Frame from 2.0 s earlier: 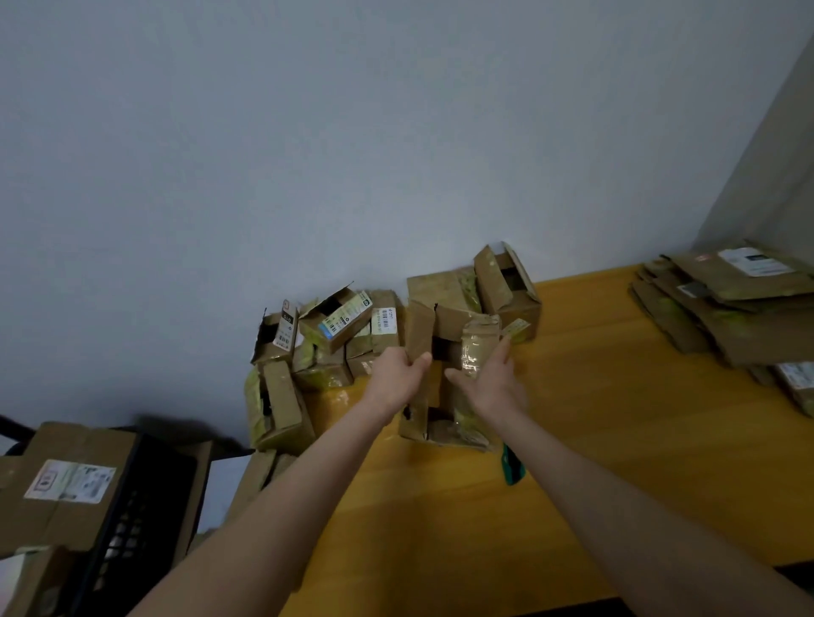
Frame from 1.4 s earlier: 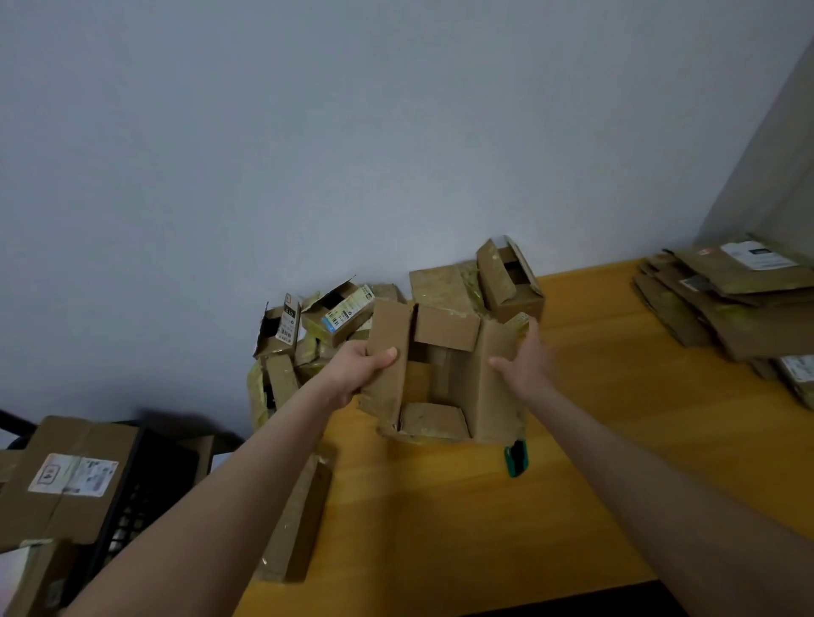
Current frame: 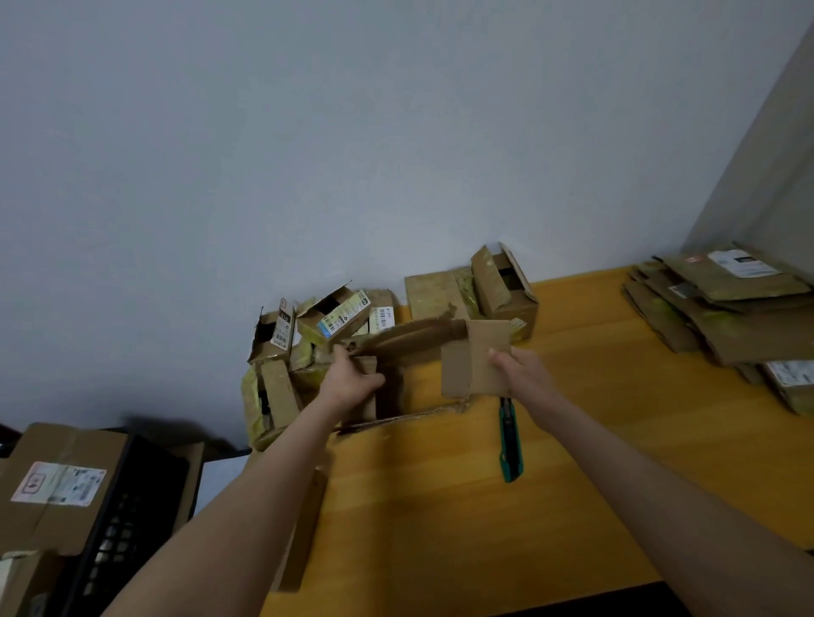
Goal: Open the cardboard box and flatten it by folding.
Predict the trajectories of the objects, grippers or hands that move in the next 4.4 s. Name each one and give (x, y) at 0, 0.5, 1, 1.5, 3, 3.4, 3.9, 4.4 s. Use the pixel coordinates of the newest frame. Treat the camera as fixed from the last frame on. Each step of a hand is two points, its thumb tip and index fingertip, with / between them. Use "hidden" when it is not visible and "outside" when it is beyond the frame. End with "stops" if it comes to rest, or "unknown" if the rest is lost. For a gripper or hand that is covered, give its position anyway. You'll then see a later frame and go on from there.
cardboard box with large white shipping label: (426, 366) (451, 370) (439, 365) (448, 359) (435, 352) (437, 361) (440, 374) (445, 447)
left hand: (380, 377)/(346, 346) (357, 351)/(383, 388) (389, 370)/(376, 369) (414, 385)/(391, 344) (408, 356)/(364, 338) (375, 356)/(380, 358) (375, 398)/(372, 409) (390, 439)/(367, 424)
right hand: (488, 348)/(479, 360) (518, 346)/(509, 341) (518, 334)/(486, 361) (502, 381)/(503, 370) (501, 349)/(496, 362) (507, 355)/(499, 351) (517, 347)/(502, 344) (489, 383)/(491, 384)

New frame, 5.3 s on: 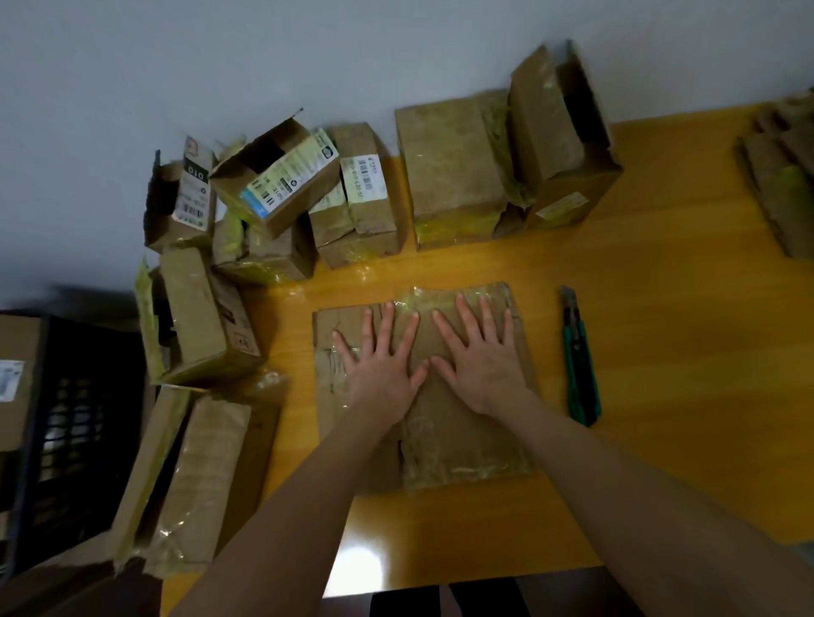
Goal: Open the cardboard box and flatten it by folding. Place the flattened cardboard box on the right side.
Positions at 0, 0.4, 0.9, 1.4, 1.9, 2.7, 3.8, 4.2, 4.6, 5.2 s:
cardboard box with large white shipping label: (424, 385) (426, 382) (428, 388) (425, 384) (420, 392) (696, 356) outside outside outside outside
left hand: (430, 357)/(413, 310) (425, 374)/(404, 328) (421, 414)/(399, 366) (423, 417)/(401, 366) (372, 408)/(323, 378) (674, 371)/(619, 356) outside outside outside (680, 382)/(669, 290)
right hand: (431, 354)/(436, 307) (430, 350)/(437, 303) (437, 426)/(443, 372) (434, 425)/(440, 374) (483, 442)/(547, 385) outside outside outside outside (754, 345)/(761, 258)

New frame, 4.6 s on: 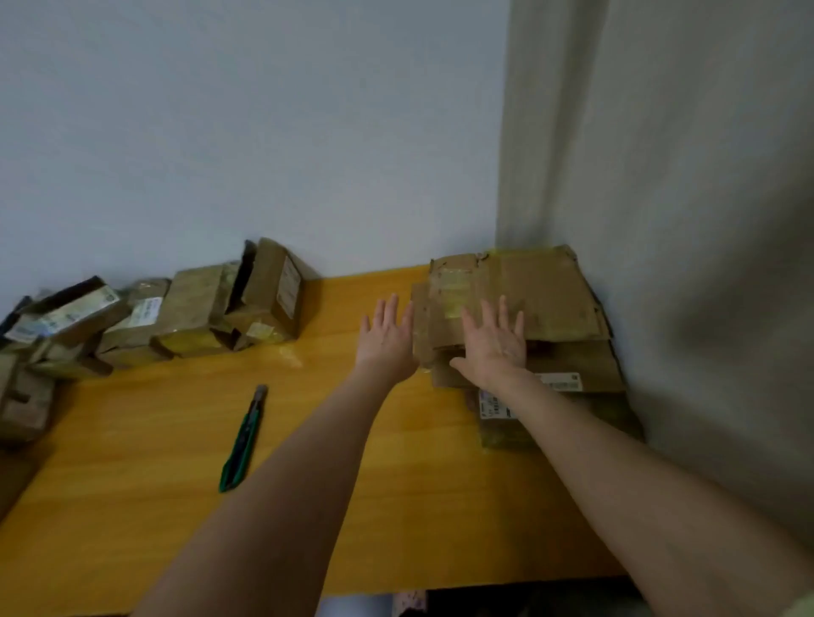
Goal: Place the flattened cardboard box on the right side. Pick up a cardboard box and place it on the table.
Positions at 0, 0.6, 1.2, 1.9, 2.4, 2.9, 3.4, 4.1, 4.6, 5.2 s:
oblong taped cardboard box with barcode label: (13, 481) (13, 481) (13, 481) (13, 504) (65, 482) (103, 463) (72, 414) (53, 435) (11, 464) outside
squarish yellow-taped cardboard box: (23, 399) (23, 399) (23, 399) (23, 399) (4, 399) (53, 388) (70, 350) (69, 376) (89, 375) (81, 387)
left hand: (415, 351)/(406, 297) (191, 445)/(186, 386) outside outside outside outside/(10, 428) outside outside outside outside
right hand: (449, 355)/(465, 300) (237, 422)/(243, 368) (52, 444)/(63, 393) outside/(41, 455) outside/(43, 457) (21, 419)/(94, 445) (2, 432)/(41, 409) outside/(4, 444) (9, 407)/(52, 367) (8, 407)/(44, 376)

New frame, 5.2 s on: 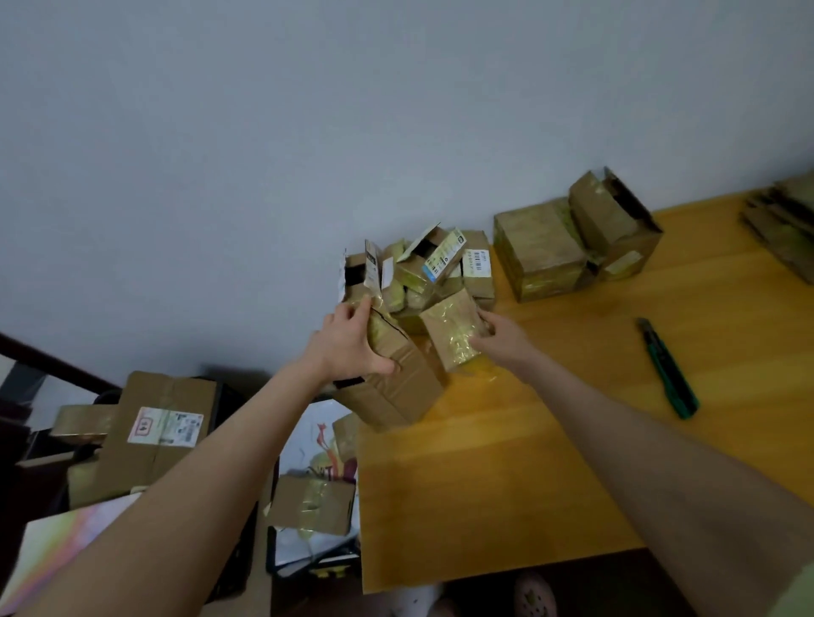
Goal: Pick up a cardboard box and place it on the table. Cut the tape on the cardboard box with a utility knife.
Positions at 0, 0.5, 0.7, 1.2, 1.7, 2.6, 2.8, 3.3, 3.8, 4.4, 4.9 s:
oblong taped cardboard box with barcode label: (388, 371) (439, 370) (445, 384) (449, 379) (523, 379) (506, 386) (502, 408) (481, 410) (464, 402) (464, 394) (457, 385)
squarish yellow-taped cardboard box: (455, 331) (506, 321) (513, 322) (541, 310) (574, 313) stops
green and black utility knife: (666, 369) (666, 369) (666, 369) (666, 369) (666, 369) (580, 338) (543, 352) (548, 376) (523, 378) (535, 353) (543, 405)
left hand: (399, 368)/(367, 293) (446, 353)/(387, 299) (453, 359)/(401, 325) (453, 350)/(399, 325) (501, 344)/(477, 344) (488, 377)/(441, 315) (487, 389)/(450, 330) (457, 376)/(445, 364) (435, 402)/(405, 384) (476, 432)/(482, 349) (471, 425)/(465, 339)
right hand: (471, 338)/(474, 309) (507, 338)/(570, 323) (534, 317)/(572, 321) (517, 339)/(561, 317) (628, 360)/(652, 343) (563, 339)/(567, 348) (528, 357)/(532, 357) (530, 379)/(536, 376) (510, 400)/(518, 371) (530, 359)/(533, 345) (539, 395)/(532, 377)

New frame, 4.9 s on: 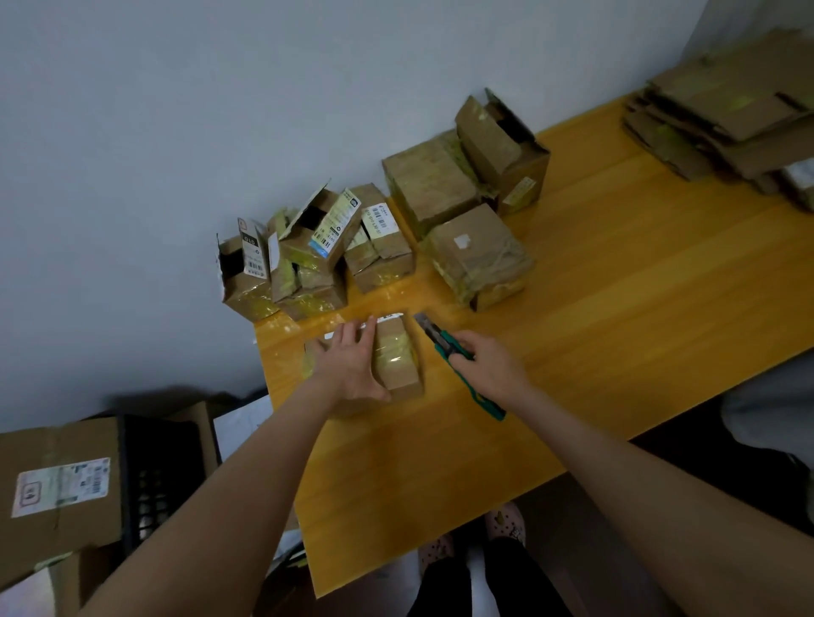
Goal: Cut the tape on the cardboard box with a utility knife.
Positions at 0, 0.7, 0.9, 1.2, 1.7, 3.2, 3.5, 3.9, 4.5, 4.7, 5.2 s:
oblong taped cardboard box with barcode label: (369, 361) (369, 363) (367, 361) (367, 362) (383, 365) (377, 334) (375, 335) (377, 336) (376, 331) (382, 340) (401, 366)
green and black utility knife: (458, 360) (457, 374) (456, 381) (464, 401) (432, 372) (418, 337) (414, 341) (422, 366) (443, 373) (476, 329) (521, 333)
left hand: (392, 398)/(370, 309) (394, 400)/(372, 313) (394, 399)/(371, 313) (394, 398)/(371, 313) (396, 358)/(341, 324) (368, 333)/(349, 320) (369, 333)/(348, 321) (369, 333)/(347, 321) (366, 327)/(351, 323) (361, 337)/(352, 339) (377, 357)/(368, 352)
right hand: (451, 352)/(443, 334) (444, 366)/(438, 336) (444, 373)/(440, 343) (450, 392)/(444, 361) (426, 353)/(426, 365) (413, 332)/(411, 289) (409, 333)/(406, 289) (412, 356)/(405, 317) (439, 373)/(420, 331) (464, 319)/(467, 278) (530, 332)/(542, 325)

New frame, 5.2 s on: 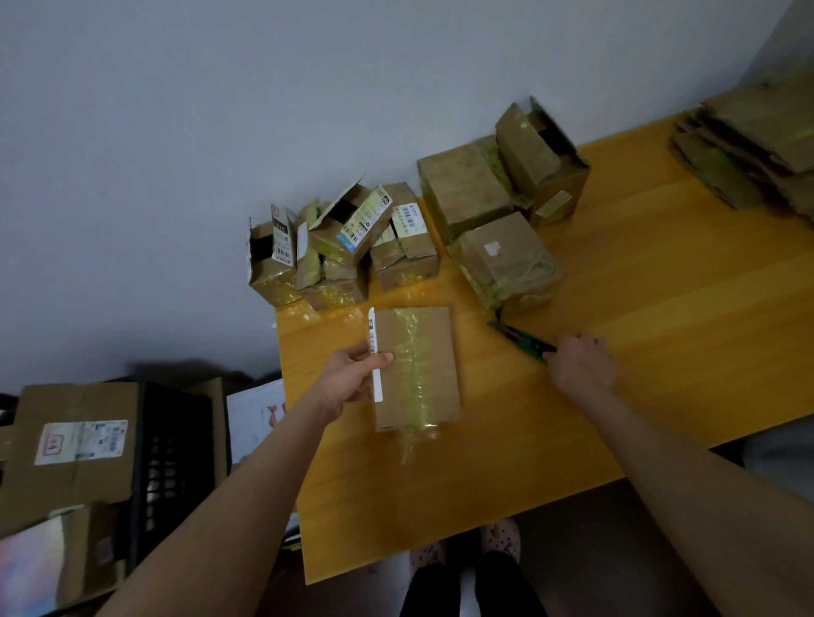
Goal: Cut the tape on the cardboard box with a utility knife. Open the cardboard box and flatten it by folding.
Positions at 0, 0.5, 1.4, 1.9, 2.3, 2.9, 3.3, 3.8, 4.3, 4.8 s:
oblong taped cardboard box with barcode label: (415, 368) (426, 359) (435, 353) (419, 356) (417, 357) (410, 364) (413, 349) (399, 344) (440, 332) (419, 353)
green and black utility knife: (541, 349) (575, 397) stops
left hand: (393, 356)/(384, 350) (422, 354)/(403, 343) (434, 347)/(391, 308) (417, 353)/(386, 325) (402, 353)/(379, 322) (389, 360)/(378, 336) (381, 344)/(370, 332) (383, 338)/(340, 291) (381, 291)/(382, 304) (412, 282)/(398, 289)
right hand: (550, 349)/(562, 343) (425, 353)/(446, 327) (436, 345)/(507, 301) (460, 342)/(484, 308) (466, 346)/(467, 314) (465, 358)/(455, 322) (460, 322)/(457, 319) (439, 314)/(435, 324) (517, 313)/(523, 318) (460, 317)/(470, 299)

